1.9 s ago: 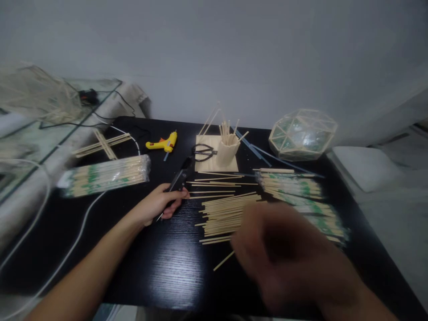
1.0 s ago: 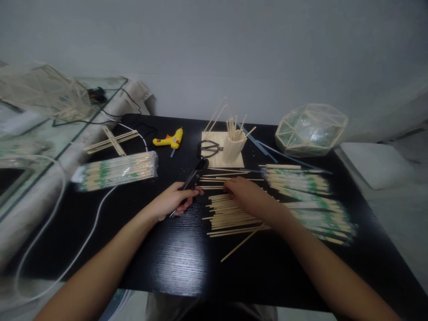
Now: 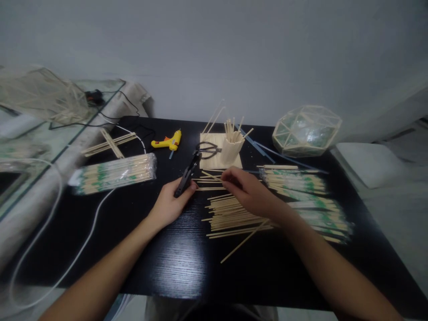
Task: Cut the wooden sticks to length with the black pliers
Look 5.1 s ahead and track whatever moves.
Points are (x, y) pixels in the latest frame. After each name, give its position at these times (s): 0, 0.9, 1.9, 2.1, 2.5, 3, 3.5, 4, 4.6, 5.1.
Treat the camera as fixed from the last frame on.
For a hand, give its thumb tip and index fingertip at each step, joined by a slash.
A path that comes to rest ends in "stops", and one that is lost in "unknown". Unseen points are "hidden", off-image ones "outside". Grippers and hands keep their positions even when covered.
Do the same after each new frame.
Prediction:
black pliers: (187, 177) (186, 173) (195, 185) (197, 189) (196, 189) (196, 189) (197, 188) (197, 189) stops
left hand: (196, 185)/(195, 189) (193, 182)/(192, 179) (196, 191)/(196, 189) (199, 195)/(201, 189) (199, 194)/(202, 185) (199, 195)/(202, 186) (198, 195)/(199, 193) (197, 197)/(197, 198) (195, 198)/(197, 197) (195, 200)/(200, 195)
right hand: (224, 182)/(224, 184) (223, 177)/(225, 185) (218, 182)/(215, 177) (215, 185)/(213, 184) (214, 186)/(212, 183) (214, 186)/(211, 185) (214, 185)/(211, 185) (215, 184)/(212, 186) (214, 187)/(213, 191) (215, 188)/(222, 203)

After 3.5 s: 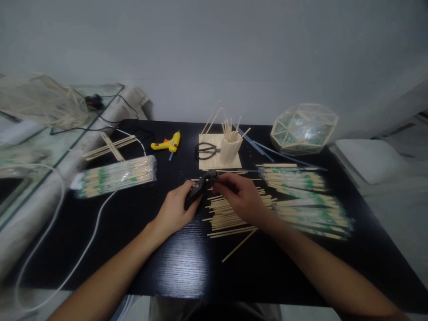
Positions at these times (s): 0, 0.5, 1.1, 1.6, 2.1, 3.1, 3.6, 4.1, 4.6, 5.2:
right hand: (213, 185)/(210, 185) (214, 184)/(211, 186) (213, 187)/(212, 191) (214, 188)/(221, 202) (215, 188)/(221, 204) (215, 187)/(221, 200) (215, 188)/(220, 200) (215, 187)/(221, 201) (213, 188)/(221, 204) (212, 190)/(216, 200)

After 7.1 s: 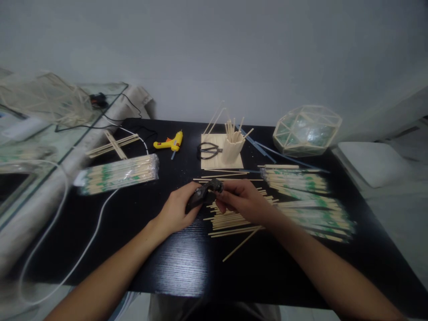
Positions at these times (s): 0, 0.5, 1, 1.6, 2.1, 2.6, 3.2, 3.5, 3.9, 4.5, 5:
left hand: (199, 201)/(205, 196) (199, 202)/(205, 199) (200, 201)/(200, 203) (202, 195)/(204, 191) (199, 198)/(207, 189) (200, 199)/(205, 193) (203, 199)/(206, 196) (201, 201)/(199, 203) (201, 197)/(201, 198) (201, 199)/(205, 194) (200, 202)/(203, 200)
right hand: (214, 193)/(221, 209) (215, 193)/(216, 206) (217, 188)/(216, 200) (214, 188)/(215, 197) (214, 190)/(224, 206) (214, 191)/(216, 204) (216, 192)/(218, 203) (217, 190)/(217, 203) (214, 187)/(215, 198) (216, 190)/(224, 204) (216, 192)/(219, 204)

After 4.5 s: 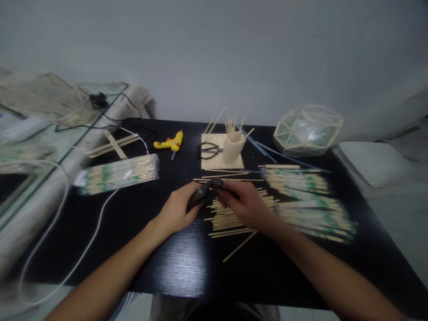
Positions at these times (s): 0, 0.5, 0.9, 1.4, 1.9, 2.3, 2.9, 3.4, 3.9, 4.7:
black pliers: (200, 194) (201, 195) (201, 193) (200, 193) (200, 195) (201, 194) (202, 192) (203, 192) (203, 192) (200, 185)
thin wooden stick: (216, 190) (218, 193) (219, 190) (218, 187) (217, 191) (217, 191) (218, 188) (219, 188) (218, 188) (219, 180)
left hand: (201, 199)/(206, 195) (200, 202)/(203, 201) (200, 200)/(201, 201) (202, 199)/(205, 197) (204, 201)/(208, 195) (204, 200)/(207, 196) (202, 200)/(204, 200) (202, 199)/(203, 200) (201, 199)/(201, 201) (199, 193)/(195, 196)
right hand: (217, 191)/(225, 205) (216, 193)/(220, 204) (213, 191)/(223, 205) (216, 189)/(222, 203) (214, 191)/(224, 206) (214, 189)/(224, 205) (215, 187)/(220, 202) (215, 186)/(220, 202) (215, 186)/(220, 202) (217, 183)/(212, 177)

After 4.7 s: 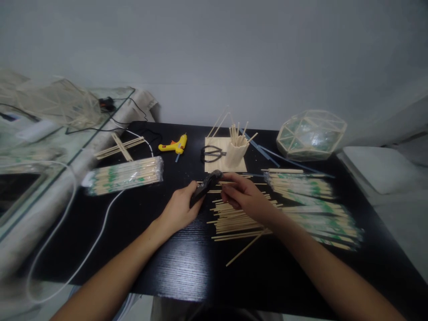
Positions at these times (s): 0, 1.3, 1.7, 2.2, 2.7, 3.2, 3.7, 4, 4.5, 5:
black pliers: (203, 188) (169, 169) (175, 168) (154, 164) (150, 166) (149, 165) (150, 165) (152, 166) (158, 175) (174, 182)
thin wooden stick: (223, 183) (211, 180) (212, 188) (201, 176) (199, 175) (198, 174) (198, 187) (197, 194) (193, 192) (198, 186)
thin wooden stick: hidden (218, 192) (218, 192) (218, 192) (218, 192) (219, 186) (211, 176) (198, 193) (194, 189) (199, 184)
left hand: (203, 195)/(199, 199) (190, 177)/(187, 176) (189, 180)/(187, 177) (180, 173)/(175, 170) (177, 172)/(170, 169) (175, 172)/(169, 168) (178, 177)/(171, 172) (182, 175)/(174, 173) (187, 180)/(181, 170) (195, 190)/(195, 183)
right hand: (221, 186)/(216, 180) (230, 178)/(238, 178) (233, 191)/(232, 192) (234, 192)/(235, 195) (232, 189)/(233, 192) (238, 189)/(233, 191) (223, 192)/(223, 193) (214, 209)/(213, 206) (200, 214)/(200, 213) (199, 203)/(196, 207)

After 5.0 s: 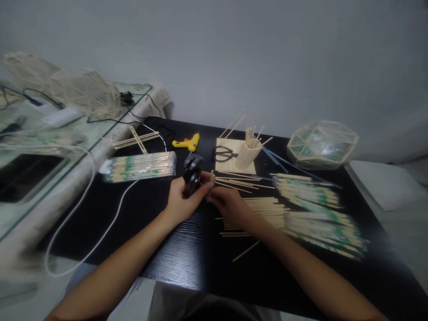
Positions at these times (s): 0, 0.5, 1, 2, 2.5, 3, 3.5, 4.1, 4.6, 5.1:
black pliers: (191, 175) (196, 182) (196, 177) (186, 172) (191, 179) (191, 180) (190, 181) (195, 167) (214, 173) (216, 175)
thin wooden stick: (211, 182) (211, 183) (211, 182) (209, 183) (208, 185) (208, 183) (207, 183) (240, 172) (247, 200) hidden
thin wooden stick: (213, 180) (212, 182) (212, 181) (210, 181) (209, 182) (209, 180) (208, 181) (239, 167) (234, 181) (233, 175)
left hand: (211, 184)/(211, 178) (215, 190)/(212, 185) (215, 187)/(213, 184) (181, 183)/(181, 169) (181, 188)/(184, 171) (178, 189)/(177, 181) (167, 190)/(172, 184) (198, 170)/(195, 164) (217, 178)/(211, 186) (217, 181)/(211, 188)
right hand: (209, 198)/(207, 203) (208, 196)/(198, 189) (210, 195)/(206, 199) (207, 193)/(205, 196) (206, 194)/(205, 198) (206, 193)/(205, 198) (206, 193)/(205, 198) (242, 177)/(240, 180) (239, 190)/(238, 191) (230, 177)/(228, 177)

